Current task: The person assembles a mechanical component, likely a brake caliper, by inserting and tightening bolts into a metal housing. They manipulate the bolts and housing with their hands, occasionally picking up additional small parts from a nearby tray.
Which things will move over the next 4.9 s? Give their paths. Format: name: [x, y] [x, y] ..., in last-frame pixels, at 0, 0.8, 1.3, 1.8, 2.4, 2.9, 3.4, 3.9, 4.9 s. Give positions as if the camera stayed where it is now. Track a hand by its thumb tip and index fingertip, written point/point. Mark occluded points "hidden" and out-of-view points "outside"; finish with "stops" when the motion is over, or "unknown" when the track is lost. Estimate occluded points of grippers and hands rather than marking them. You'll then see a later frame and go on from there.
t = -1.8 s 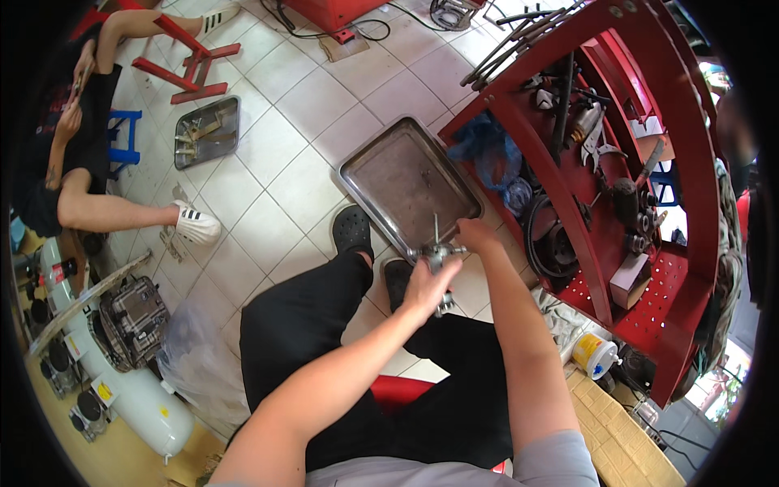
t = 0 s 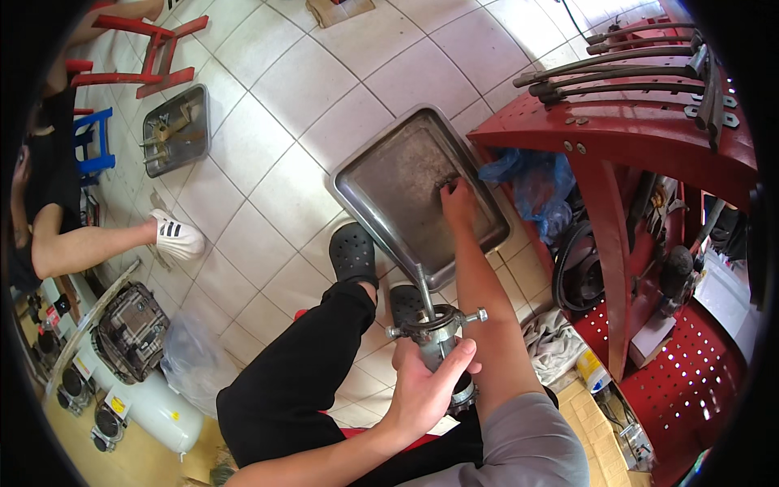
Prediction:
metal cylindrical puller housing with threaded rod: [443, 353] [442, 337] [475, 451] outside outside outside stops
small steel bolt: hidden [459, 214] [513, 468] outside outside outside outside outside outside
left hand: [469, 341]/[460, 344] [475, 339]/[466, 312] [511, 456]/[510, 439] outside outside outside outside outside outside
right hand: [446, 185]/[454, 184] [458, 223]/[464, 216] [510, 466]/[527, 472] outside outside outside outside outside outside

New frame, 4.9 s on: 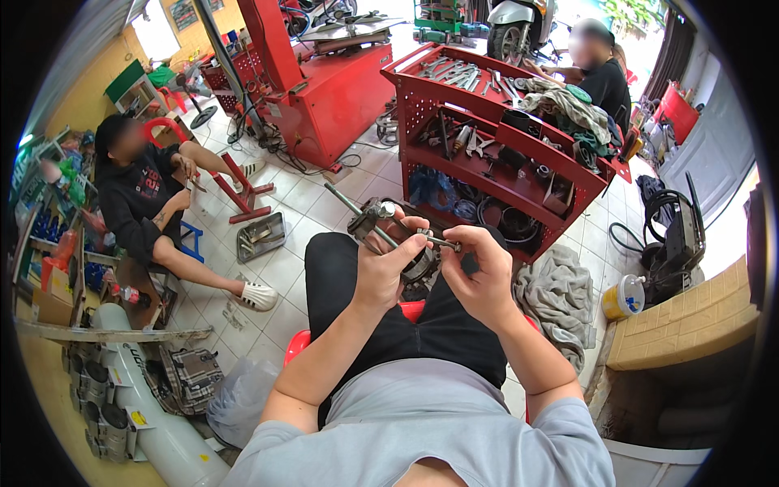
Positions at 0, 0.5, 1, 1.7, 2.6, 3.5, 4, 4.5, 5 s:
metal cylindrical puller housing with threaded rod: [392, 240] [387, 243] [381, 246] [377, 248] [378, 248] [378, 252] [388, 245] stops
small steel bolt: [442, 242] [435, 243] [429, 245] [427, 247] [425, 248] [428, 254] [434, 233] [428, 240] [429, 251]
left hand: [419, 240]/[404, 213] [418, 246]/[401, 219] [414, 247]/[397, 220] [415, 250]/[396, 225] [414, 254]/[398, 225] [418, 262]/[403, 234] [414, 240]/[403, 222] [417, 240]/[406, 223] [419, 237]/[413, 230]
right hand: [448, 250]/[449, 238] [447, 252]/[448, 244] [433, 257]/[436, 256] [436, 251]/[435, 254] [437, 250]/[438, 246] [441, 241]/[428, 260] [446, 231]/[438, 241] [441, 239]/[436, 248] [440, 247]/[437, 256]

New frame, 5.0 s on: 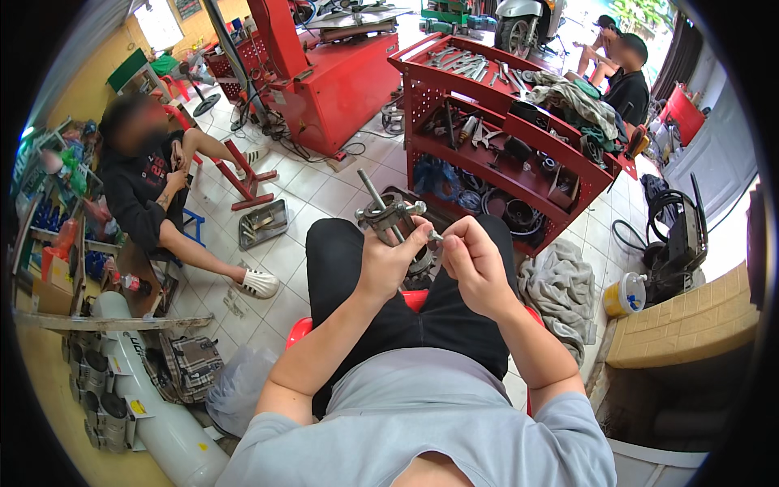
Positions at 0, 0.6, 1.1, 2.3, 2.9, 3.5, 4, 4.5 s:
small steel bolt: [437, 237] [440, 216] [432, 220] [436, 224] stops
left hand: [426, 223]/[420, 215] [395, 214]/[407, 210] [417, 220]/[423, 217] stops
right hand: [448, 234]/[444, 243] [452, 216]/[445, 227] [446, 219]/[445, 225] [448, 226]/[437, 217] [455, 225]/[440, 223] [455, 232]/[438, 229] [455, 235]/[433, 225] [456, 240]/[433, 223]

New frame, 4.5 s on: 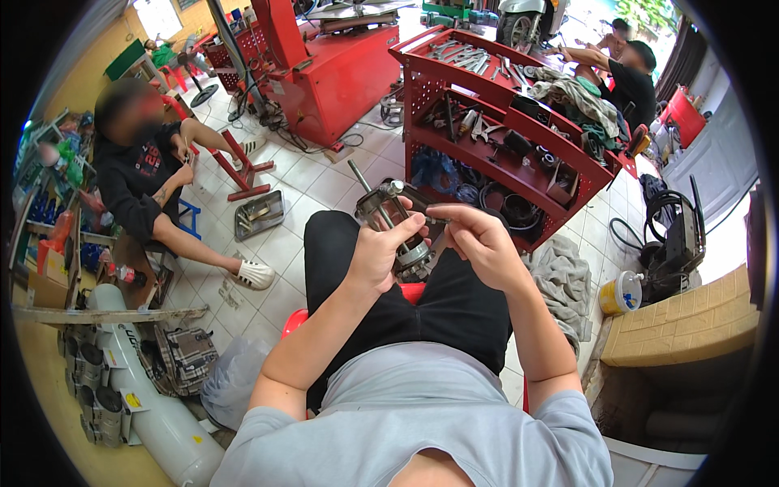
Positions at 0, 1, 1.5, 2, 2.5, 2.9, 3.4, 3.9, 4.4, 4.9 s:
left hand: [417, 216]/[409, 203] [416, 216]/[409, 203] [417, 215]/[410, 203] [416, 216]/[410, 203] [416, 216]/[410, 204] [419, 219]/[410, 206] [421, 219]/[416, 211] [424, 220]/[416, 210] [412, 209]/[419, 210] [377, 199]/[405, 208]
right hand: [456, 233]/[433, 215] [452, 224]/[435, 210] [455, 225]/[440, 215] [454, 223]/[442, 215] [453, 223]/[446, 208] [447, 228]/[449, 218] stops

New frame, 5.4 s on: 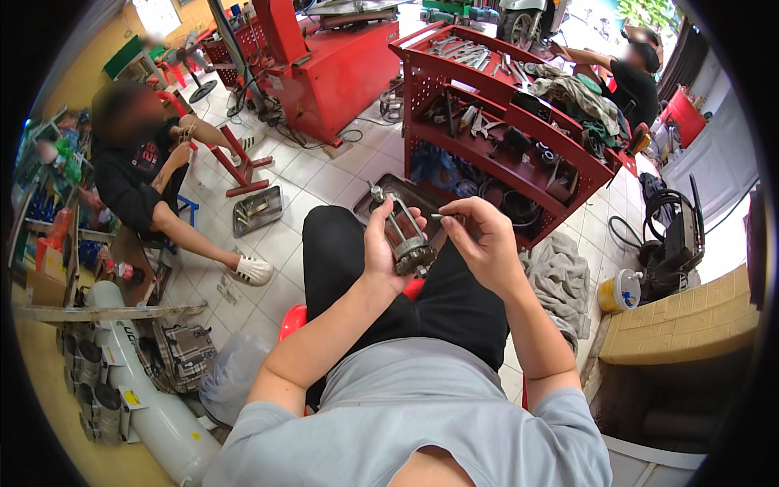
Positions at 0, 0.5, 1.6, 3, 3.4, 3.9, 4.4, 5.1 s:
metal cylindrical puller housing with threaded rod: [403, 231] [410, 236] [406, 225] [443, 211] [437, 214] [431, 221] stops
left hand: [386, 199]/[411, 211] [371, 209]/[427, 220] [416, 221]/[405, 208] [414, 212]/[409, 206] [414, 210]/[418, 205] [417, 212]/[419, 207] [422, 218]/[424, 209] [422, 218]/[424, 209]
right hand: [448, 221]/[447, 212] [438, 228]/[435, 216] [436, 241]/[437, 234] [443, 219]/[452, 218] [440, 224]/[447, 220] [434, 230]/[441, 224] stops

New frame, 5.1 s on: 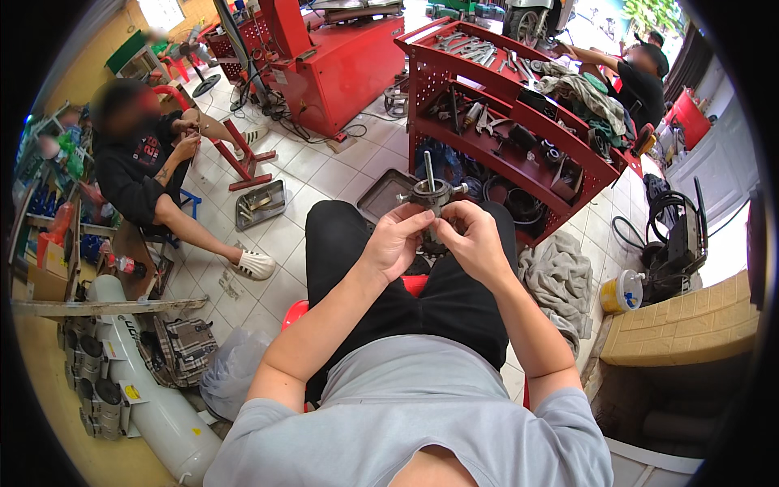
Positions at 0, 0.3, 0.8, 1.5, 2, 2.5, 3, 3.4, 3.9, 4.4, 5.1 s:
right hand: [437, 224]/[442, 221] [435, 213]/[436, 218] [438, 207]/[446, 218] [438, 205]/[443, 220] [449, 220]/[450, 210] [440, 225]/[446, 214] [435, 223]/[455, 221] [435, 225]/[442, 216] [463, 209]/[462, 200] [447, 224]/[445, 208] [441, 224]/[449, 217]

